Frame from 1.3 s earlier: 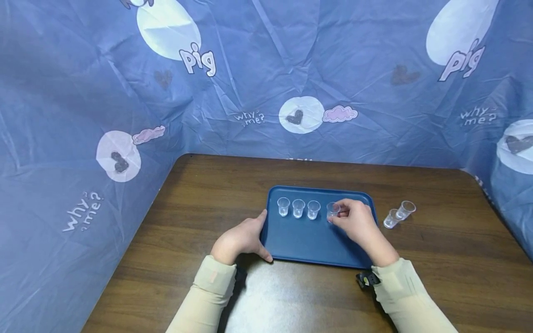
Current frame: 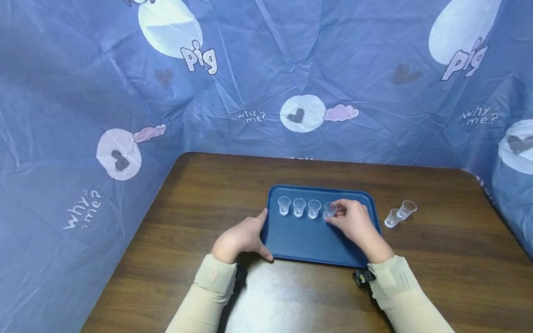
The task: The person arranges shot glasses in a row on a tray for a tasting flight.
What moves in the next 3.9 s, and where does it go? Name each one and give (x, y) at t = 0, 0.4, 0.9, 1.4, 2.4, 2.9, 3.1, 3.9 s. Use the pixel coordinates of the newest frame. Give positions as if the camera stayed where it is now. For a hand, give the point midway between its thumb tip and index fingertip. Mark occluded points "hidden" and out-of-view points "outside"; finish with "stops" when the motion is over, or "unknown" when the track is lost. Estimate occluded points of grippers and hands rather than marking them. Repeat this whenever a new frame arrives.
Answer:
right hand: (323, 210) (330, 209) (343, 205) (361, 202) (392, 204) (391, 211) (390, 212) (385, 218)

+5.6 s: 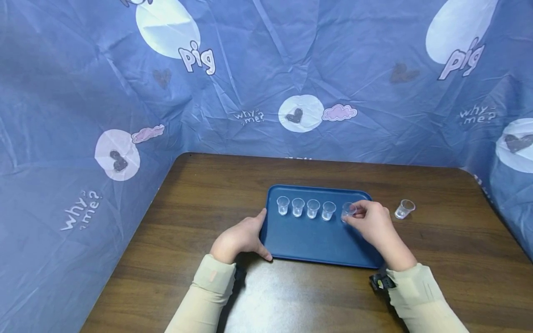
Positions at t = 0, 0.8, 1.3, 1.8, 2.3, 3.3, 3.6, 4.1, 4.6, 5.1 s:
clear shot glass: (405, 209) (405, 209) (405, 209) (405, 209) (405, 209) (405, 209) (405, 209) (404, 209) (402, 210) (392, 206)
right hand: (341, 211) (337, 212) (338, 213) (349, 210) (378, 199) (400, 202) (397, 205) (396, 209) (393, 209) (383, 205)

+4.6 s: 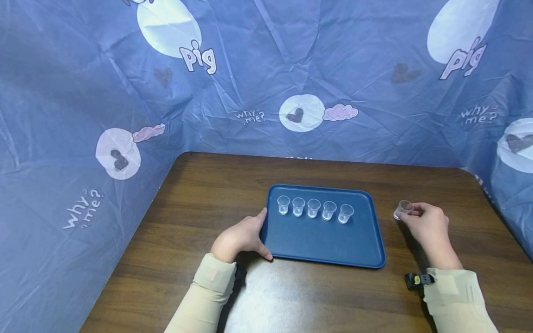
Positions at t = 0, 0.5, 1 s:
clear shot glass: (402, 210) (392, 206) (376, 211)
right hand: (393, 208) (383, 205) (367, 209)

